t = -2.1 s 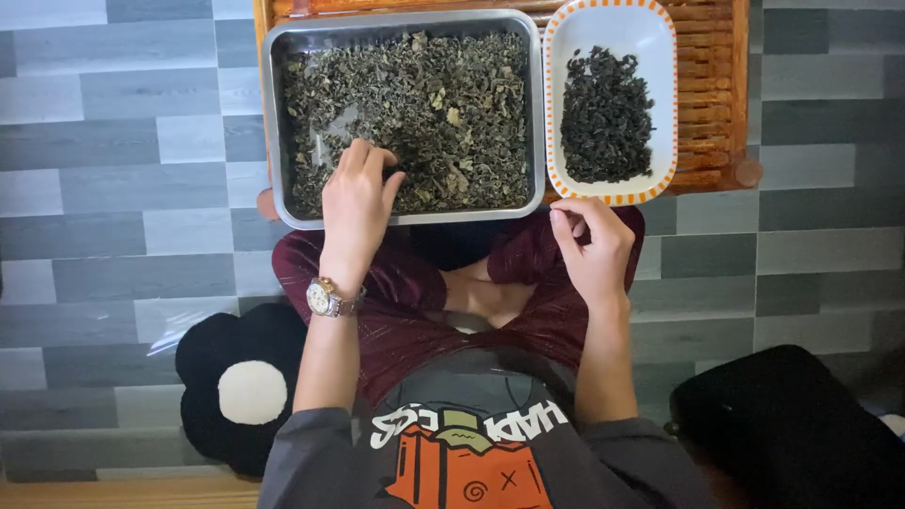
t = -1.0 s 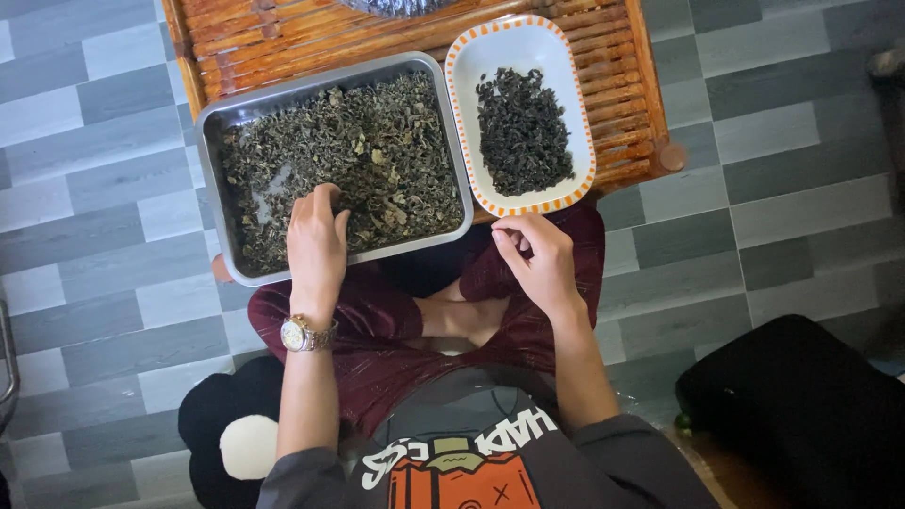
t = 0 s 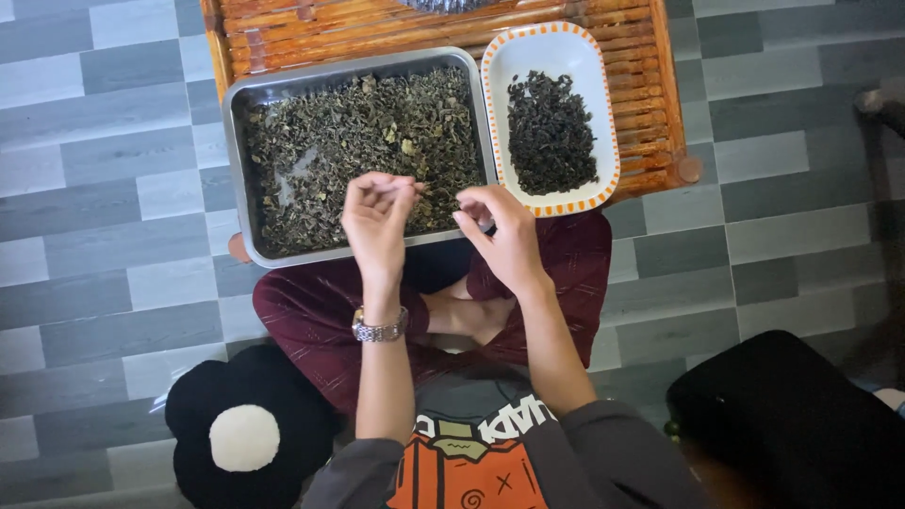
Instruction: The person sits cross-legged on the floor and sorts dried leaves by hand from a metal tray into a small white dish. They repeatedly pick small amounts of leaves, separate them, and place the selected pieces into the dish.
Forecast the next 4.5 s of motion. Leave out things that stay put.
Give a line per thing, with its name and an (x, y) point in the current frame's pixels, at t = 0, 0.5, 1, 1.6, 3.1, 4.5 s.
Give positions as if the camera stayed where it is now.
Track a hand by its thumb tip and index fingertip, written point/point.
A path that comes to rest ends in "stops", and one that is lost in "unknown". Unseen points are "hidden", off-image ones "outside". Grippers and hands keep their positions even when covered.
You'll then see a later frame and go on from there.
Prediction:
small dried leaf piece: (420, 185) (424, 190) (429, 193) (448, 191) hidden hidden
left hand: (409, 189)/(390, 180) (418, 195)/(402, 187) (413, 195)/(407, 181) (396, 205)/(391, 194) (402, 173)/(397, 167) (409, 185)/(420, 188)
right hand: (457, 211)/(458, 200) (428, 201)/(424, 193) (435, 193)/(435, 192) (450, 189)/(450, 187) (468, 196)/(466, 192) (419, 180)/(417, 179)

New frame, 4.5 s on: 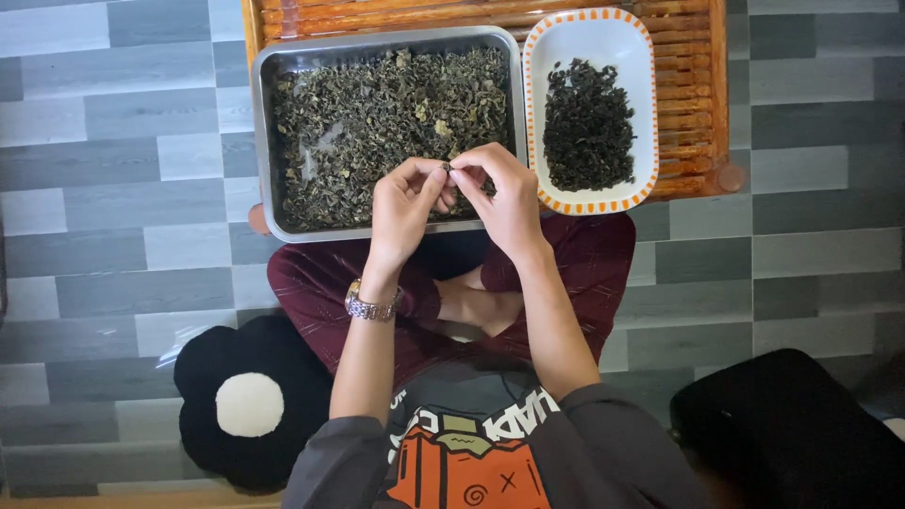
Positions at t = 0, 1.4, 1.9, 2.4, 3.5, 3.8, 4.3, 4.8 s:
small dried leaf piece: (447, 167) (467, 199) (572, 164) hidden hidden hidden hidden hidden
left hand: (441, 170)/(452, 173) (461, 203)/(463, 203) (450, 170)/(451, 176) (465, 142)/(458, 133) (461, 166)/(462, 161) (460, 180)/(460, 177) (423, 210)/(421, 213) (386, 204)/(341, 159)
right hand: (454, 166)/(453, 165) (472, 199)/(466, 197) (574, 165)/(574, 166) (592, 164)/(600, 172) (488, 185)/(498, 175) (473, 180)/(472, 179) (592, 150)/(587, 151) (565, 161)/(559, 161)

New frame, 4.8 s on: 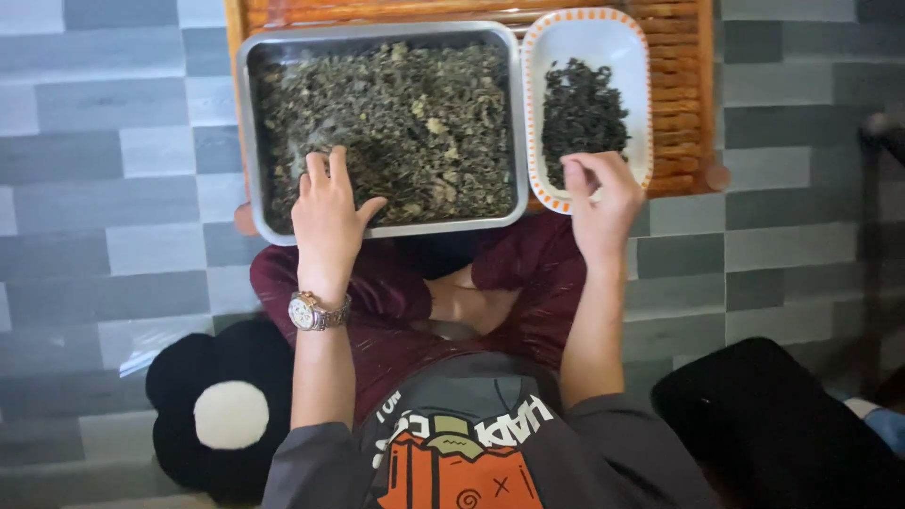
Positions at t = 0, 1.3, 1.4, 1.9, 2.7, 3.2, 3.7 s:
left hand: (384, 202)/(337, 155) (424, 182)/(429, 120) (414, 183)/(412, 131) (393, 176)/(400, 150) (416, 168)/(417, 170) (433, 165)/(429, 161) (452, 156)/(431, 164)
right hand: (570, 158)/(564, 159) (522, 173)/(526, 164) (497, 178)/(500, 166) (474, 163)/(476, 157) (456, 171)/(453, 159) (465, 174)/(467, 160) (475, 180)/(479, 167)

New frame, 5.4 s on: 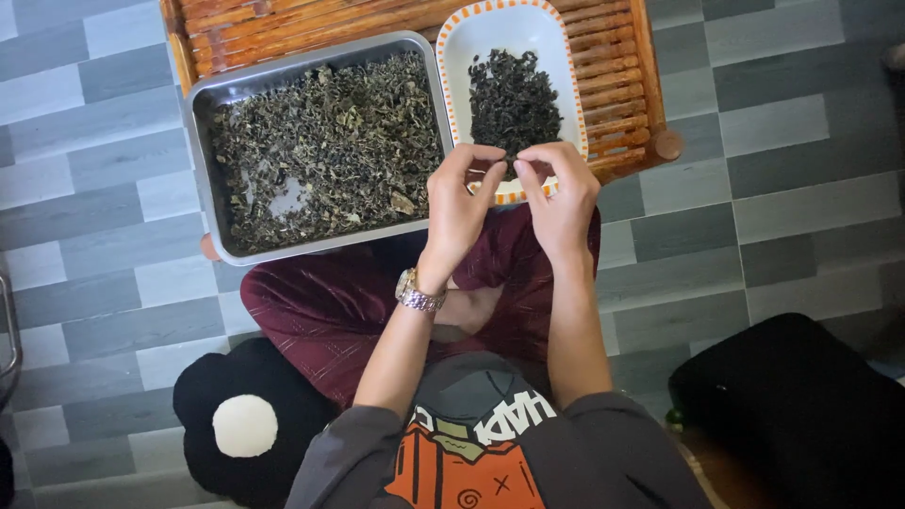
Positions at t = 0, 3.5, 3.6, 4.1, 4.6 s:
left hand: (502, 163)/(501, 151) (341, 147)/(340, 152) (348, 150)/(344, 154) (383, 159)/(372, 152) (384, 160)/(379, 150)

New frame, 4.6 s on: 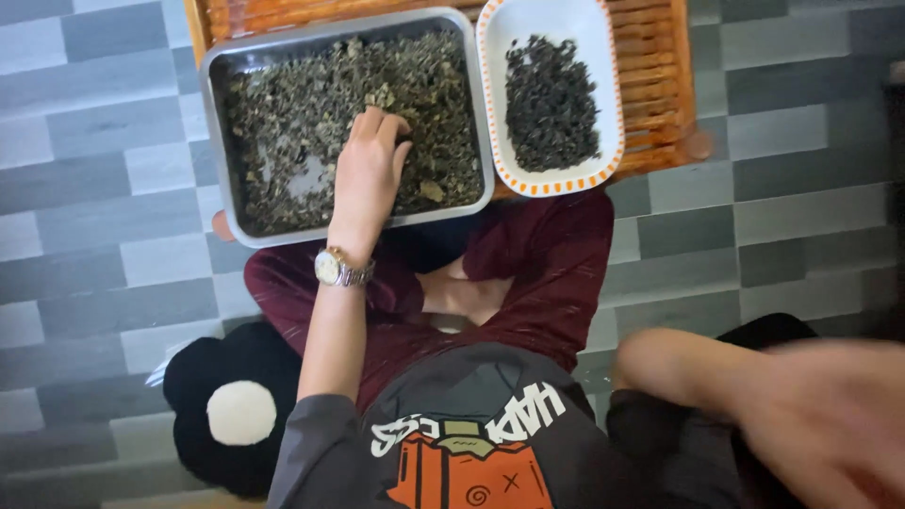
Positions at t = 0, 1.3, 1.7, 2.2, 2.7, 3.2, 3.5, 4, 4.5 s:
dark curled dried leaf: hidden (379, 162) (399, 159) (415, 150) (404, 153) (441, 154) (520, 146) (573, 144) (579, 148)
left hand: (407, 144)/(403, 132) (382, 168)/(377, 153) (395, 165)/(393, 149) (410, 158)/(405, 139) (403, 163)/(398, 143) (441, 163)/(437, 146) (515, 152)/(513, 141) (559, 144)/(563, 133) (573, 150)/(587, 134)

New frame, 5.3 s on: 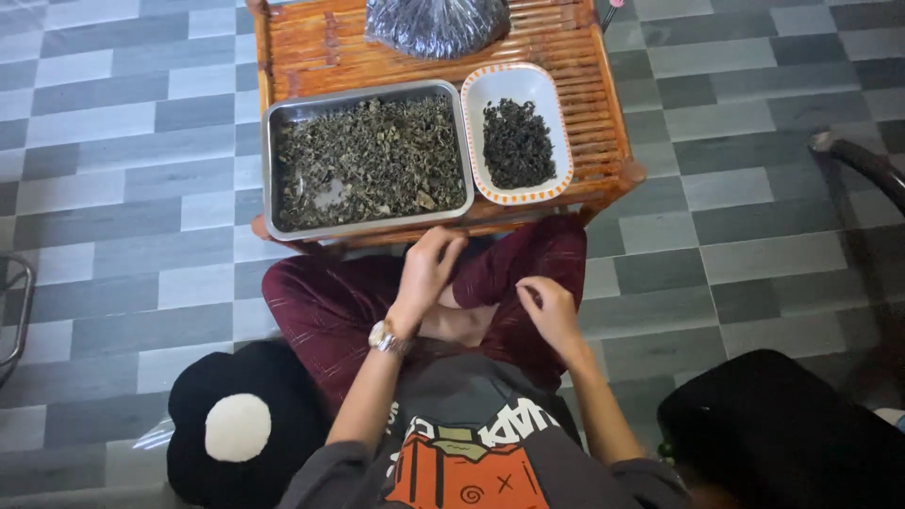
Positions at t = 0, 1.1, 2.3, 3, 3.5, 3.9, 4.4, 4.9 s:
left hand: (461, 240)/(463, 242) (365, 306)/(364, 312) (249, 193)/(270, 200) (249, 196)/(269, 200) (233, 188)/(243, 187) (349, 166)/(345, 160) (369, 159)/(365, 145) (367, 159)/(363, 153)
right hand: (520, 286)/(518, 283) (459, 272)/(461, 259) (605, 139)/(638, 122) (601, 141)/(633, 127) (598, 149)/(630, 129) (561, 130)/(563, 114) (498, 156)/(494, 145) (480, 185)/(476, 177)

